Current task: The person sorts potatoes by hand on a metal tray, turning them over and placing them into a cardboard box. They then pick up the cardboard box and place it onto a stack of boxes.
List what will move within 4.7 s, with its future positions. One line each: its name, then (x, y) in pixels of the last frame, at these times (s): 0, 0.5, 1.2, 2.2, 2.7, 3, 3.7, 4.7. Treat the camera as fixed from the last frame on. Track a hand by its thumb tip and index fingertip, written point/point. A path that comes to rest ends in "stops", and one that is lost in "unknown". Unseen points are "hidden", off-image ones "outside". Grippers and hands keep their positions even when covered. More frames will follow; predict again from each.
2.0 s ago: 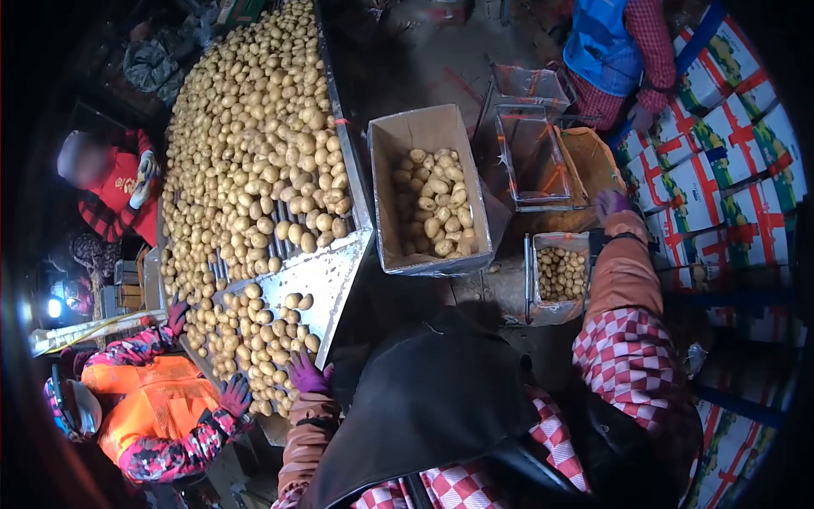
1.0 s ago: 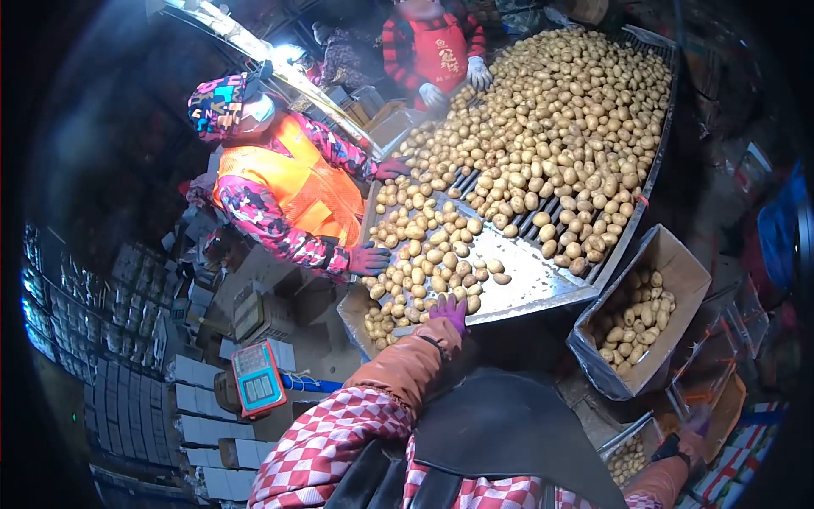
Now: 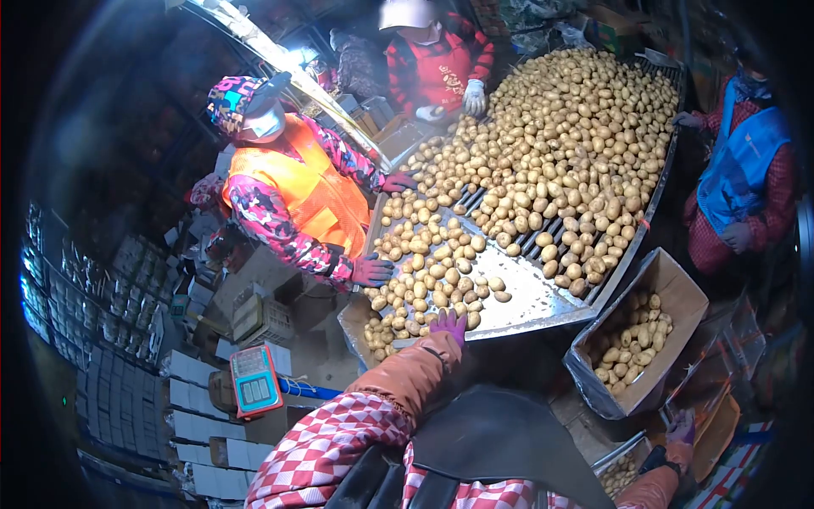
left hand: (463, 338)/(461, 315) (462, 331)/(462, 316) (462, 330)/(462, 316) (463, 329)/(462, 316) (461, 331)/(461, 316) (464, 329)/(462, 316) (463, 351)/(471, 318) (487, 354)/(491, 319)
right hand: (692, 412)/(687, 409) (690, 406)/(686, 404) (707, 442)/(701, 441) (696, 429)/(690, 430) (647, 416)/(638, 416) (621, 399)/(611, 398) (619, 396)/(613, 395) (705, 440)/(701, 438)

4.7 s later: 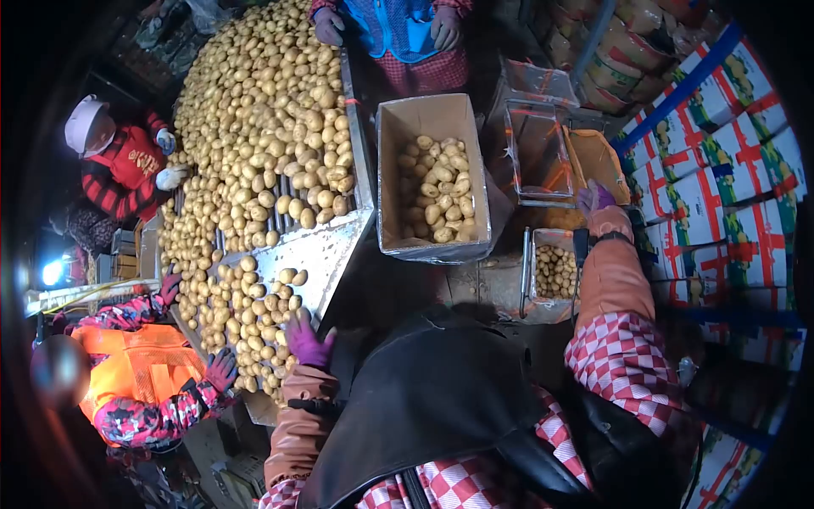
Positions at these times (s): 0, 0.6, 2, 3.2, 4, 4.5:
left hand: (336, 331)/(306, 307) (537, 294)/(539, 299) (363, 325)/(367, 324) (278, 345)/(249, 333) (308, 281)/(301, 258) (237, 316)/(230, 307)
right hand: (591, 178)/(585, 180) (640, 201)/(632, 201) (559, 180)/(550, 185) (331, 270)/(325, 250) (341, 265)/(337, 250) (341, 258)/(335, 244)

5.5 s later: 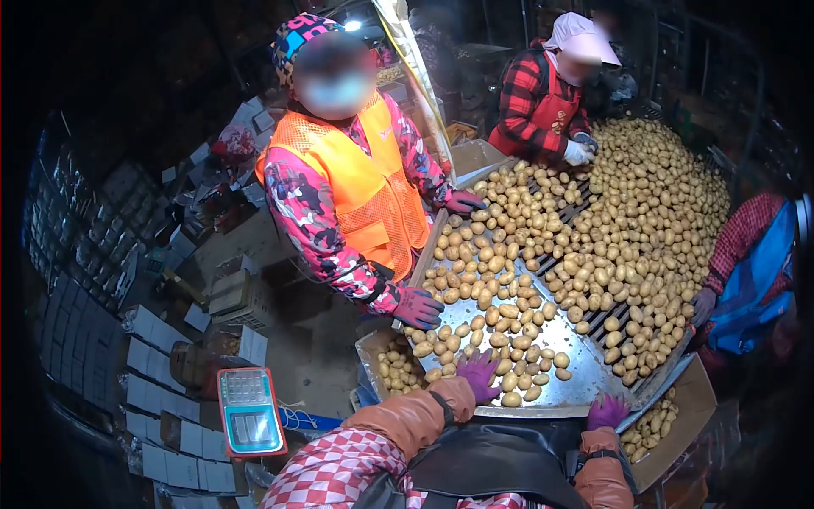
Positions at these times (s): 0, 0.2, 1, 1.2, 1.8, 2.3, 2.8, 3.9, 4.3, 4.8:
left hand: (498, 392)/(498, 359) (498, 393)/(498, 360) (501, 388)/(513, 356) (504, 367)/(509, 332) (497, 387)/(496, 356) (486, 348)/(484, 323) (496, 375)/(489, 345) (581, 419)/(606, 395) stops
right hand: (595, 400)/(601, 390) (595, 400)/(601, 393) (595, 401)/(600, 394) (596, 402)/(602, 394) (593, 402)/(601, 393) (589, 414)/(600, 397) (594, 400)/(601, 392) (719, 419)/(731, 423) (676, 507)/outside (687, 493)/(693, 497)

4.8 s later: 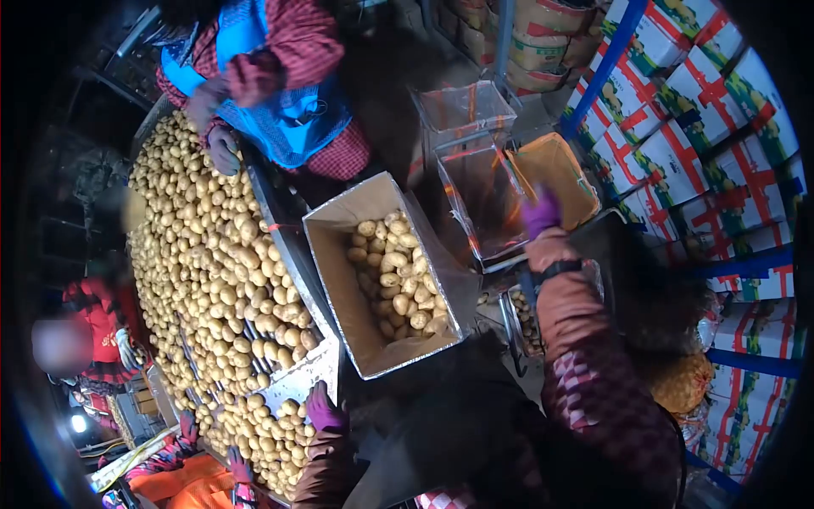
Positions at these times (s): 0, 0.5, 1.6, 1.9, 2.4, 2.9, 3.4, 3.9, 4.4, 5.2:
left hand: (346, 403)/(321, 384) (346, 402)/(322, 385) (347, 401)/(322, 386) (347, 401)/(322, 386) (348, 401)/(325, 386) (346, 402)/(320, 390) (354, 419)/(323, 404) (347, 422)/(319, 409) (345, 419)/(319, 406) (352, 418)/(321, 404)
right hand: (520, 202)/(534, 186) (502, 184)/(495, 188) (435, 297)/(442, 282) (439, 293)/(438, 286) (442, 300)/(441, 290) (401, 327)/(389, 317) (416, 342)/(401, 336) (449, 326)/(431, 321) (462, 317)/(445, 307) (477, 279)/(482, 256)

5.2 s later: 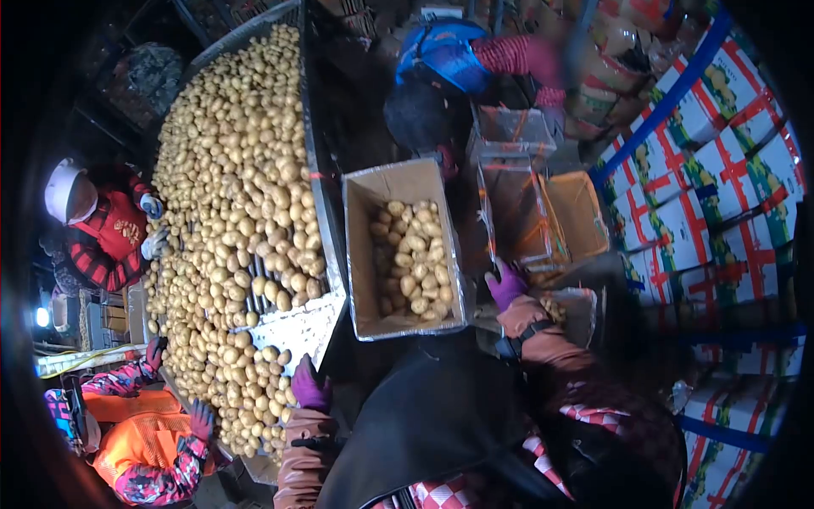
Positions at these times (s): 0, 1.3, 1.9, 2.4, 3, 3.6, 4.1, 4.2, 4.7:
left hand: (330, 380)/(304, 355) (329, 377)/(306, 360) (293, 420)/(292, 402) (277, 434)/(275, 417) (208, 436)/(215, 431) (217, 438)/(222, 436) (217, 366)/(232, 364) (174, 369)/(190, 367) (235, 421)/(246, 422)
right hand: (487, 276)/(497, 257) (472, 316)/(458, 297) (470, 262)/(471, 233) (329, 341)/(329, 313) (426, 296)/(436, 275) (236, 407)/(242, 416) (277, 284)/(274, 294) (226, 322)/(231, 329) (327, 363)/(326, 375)

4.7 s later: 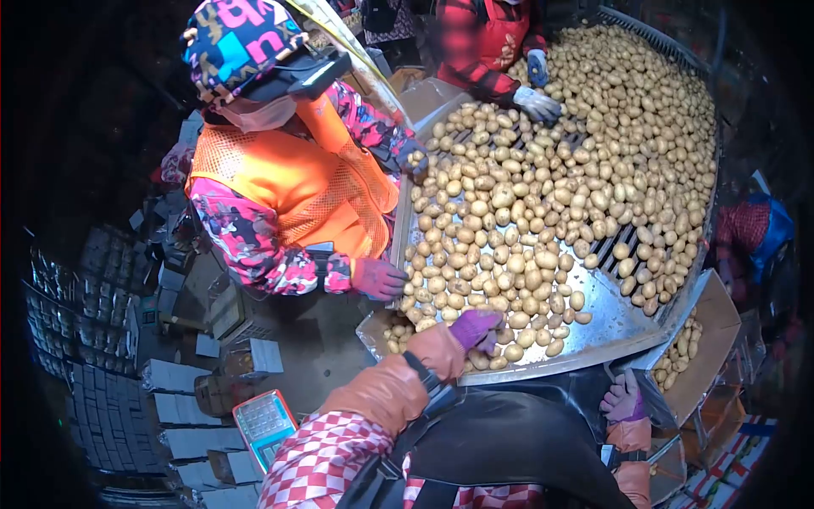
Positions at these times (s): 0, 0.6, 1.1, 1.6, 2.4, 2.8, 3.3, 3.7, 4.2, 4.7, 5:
large oval yellow potato: hidden hidden hidden hidden hidden hidden hidden (559, 343) (584, 332) (633, 346) (674, 377)
left hand: (499, 316)/(502, 325) (529, 344)/(533, 308) (529, 349)/(529, 313) (541, 331)/(544, 302) (521, 347)/(519, 316) (505, 314)/(498, 285) (506, 338)/(511, 320) (556, 326)/(555, 321) (496, 298)/(486, 275) (522, 356)/(529, 327) (522, 357)/(530, 329)
right hand: (635, 372)/(626, 378) (707, 431)/(710, 431) (693, 426)/(702, 407) (708, 386)/(709, 379) (576, 351)/(581, 324) (575, 354)/(581, 327) (577, 352)/(580, 327) (561, 354)/(575, 313) (601, 329)/(595, 318) (649, 339)/(635, 332) (682, 381)/(667, 375)

